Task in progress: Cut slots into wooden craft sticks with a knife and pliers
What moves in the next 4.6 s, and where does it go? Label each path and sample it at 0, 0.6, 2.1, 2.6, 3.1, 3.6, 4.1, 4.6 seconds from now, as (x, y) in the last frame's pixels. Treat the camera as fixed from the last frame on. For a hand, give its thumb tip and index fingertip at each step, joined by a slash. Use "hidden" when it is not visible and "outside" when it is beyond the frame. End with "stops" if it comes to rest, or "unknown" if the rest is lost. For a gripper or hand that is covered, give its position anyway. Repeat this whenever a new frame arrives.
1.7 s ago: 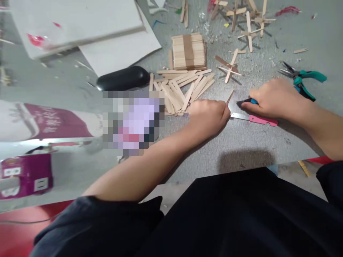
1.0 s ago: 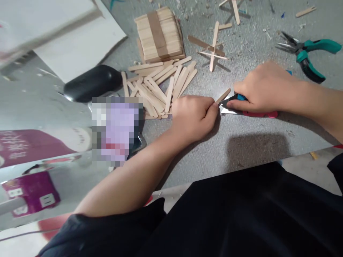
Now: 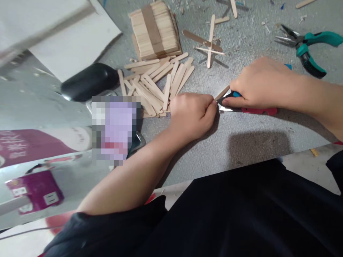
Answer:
blue and black utility knife: (236, 95) (233, 95) (226, 95) (224, 94) (225, 94) (234, 94) (242, 92) (247, 90)
wooden craft stick: (221, 95) (219, 93) (213, 89) (211, 88) (213, 88) (221, 96) (227, 97) (230, 95)
left hand: (215, 103)/(207, 117) (214, 103)/(209, 113) (211, 99)/(204, 108) (207, 99)/(202, 108) (209, 99)/(204, 110) (213, 104)/(203, 116) (218, 104)/(210, 116) (224, 103)/(213, 117)
right hand: (220, 105)/(239, 101) (217, 102)/(238, 98) (215, 100)/(228, 98) (207, 98)/(226, 101) (214, 98)/(226, 97) (221, 103)/(239, 99) (227, 104)/(248, 98) (231, 103)/(253, 95)

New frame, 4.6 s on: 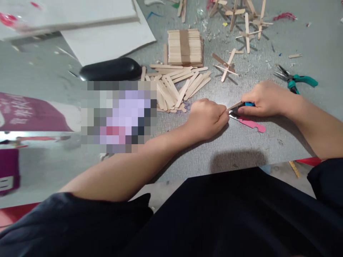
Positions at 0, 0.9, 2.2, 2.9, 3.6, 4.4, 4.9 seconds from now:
blue and black utility knife: (248, 105) (257, 101) (260, 109) (254, 116) (274, 127) (256, 143) (256, 143)
wooden craft stick: (234, 106) (230, 99) (236, 103) (246, 135) (244, 140) (246, 137) (246, 138)
pink folding knife: (247, 123) (247, 123) (247, 123) (247, 123) (247, 119) (244, 116) (244, 116)
left hand: (228, 112)/(216, 122) (223, 104)/(210, 117) (223, 107)/(220, 117) (241, 146)/(233, 138) (243, 155)/(251, 127) (245, 152)/(255, 126) (245, 152)/(256, 128)
right hand: (234, 113)/(251, 110) (241, 105)/(244, 100) (243, 107)/(241, 104) (246, 127)/(253, 126) (252, 131)/(257, 129) (248, 140)/(269, 153) (249, 140)/(269, 154)

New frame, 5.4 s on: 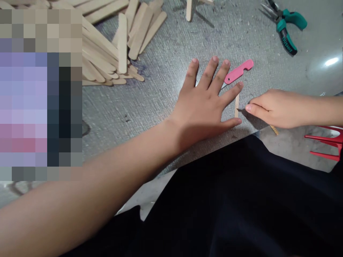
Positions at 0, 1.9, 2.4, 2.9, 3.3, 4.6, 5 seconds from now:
blue and black utility knife: (248, 109) hidden (262, 102) (259, 103) (257, 103) hidden hidden
wooden craft stick: (237, 106) (243, 112) (246, 111) (239, 111) (234, 107) (235, 107) (238, 108)
left hand: (240, 120)/(245, 87) (252, 119)/(252, 79) (258, 118)/(252, 80) (251, 118)/(246, 82) (243, 121)/(242, 75) (241, 120)/(240, 84) (243, 118)/(241, 82)

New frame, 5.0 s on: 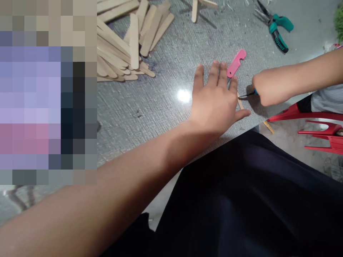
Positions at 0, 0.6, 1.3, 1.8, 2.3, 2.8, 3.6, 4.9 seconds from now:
blue and black utility knife: hidden hidden (252, 84) (247, 65) (249, 67) (253, 63) (254, 57) (249, 69)
wooden craft stick: (240, 102) (242, 102) (234, 82) (206, 29) (213, 46) (214, 49) (217, 51) (215, 47)
left hand: (245, 111)/(241, 78) (247, 109)/(239, 79) (239, 95)/(232, 59) (205, 45)/(206, 57) (205, 53)/(209, 65) (205, 52)/(209, 67) stops

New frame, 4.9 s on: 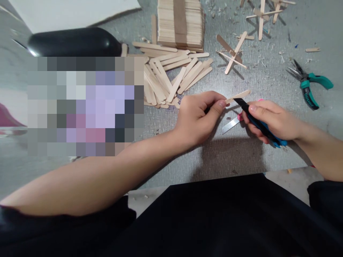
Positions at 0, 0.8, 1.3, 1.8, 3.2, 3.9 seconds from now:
wooden craft stick: (237, 97) (238, 101) (240, 102) (241, 100) (244, 100) (244, 99)
left hand: (226, 102)/(227, 110) (226, 105)/(228, 117) (227, 104)/(231, 113) (229, 103)/(232, 111) (234, 108)/(235, 118) (238, 109)/(236, 121)

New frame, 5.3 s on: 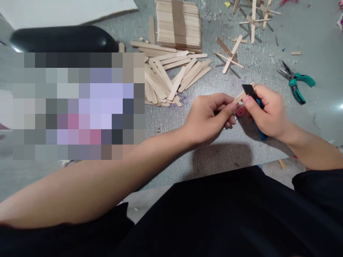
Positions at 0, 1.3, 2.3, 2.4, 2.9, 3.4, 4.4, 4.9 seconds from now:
blue and black utility knife: (256, 106) (265, 124) (277, 101) (274, 113) (249, 122) (248, 122) (246, 121) (245, 122)
wooden craft stick: (241, 96) (240, 120) (239, 122) (239, 122) (240, 123) (241, 124) stops
left hand: (248, 104)/(239, 112) (243, 133)/(242, 103) (240, 135)/(242, 110) (241, 135)/(243, 110) (241, 136)/(245, 107) (241, 136)/(248, 107) (243, 135)/(246, 106) (247, 137)/(248, 104)
right hand: (241, 94)/(247, 109) (234, 121)/(251, 123) (260, 101)/(263, 106) (259, 115)/(261, 119) (248, 125)/(252, 127) (248, 124)/(253, 126) (262, 131)/(259, 135) (267, 135)/(261, 140)

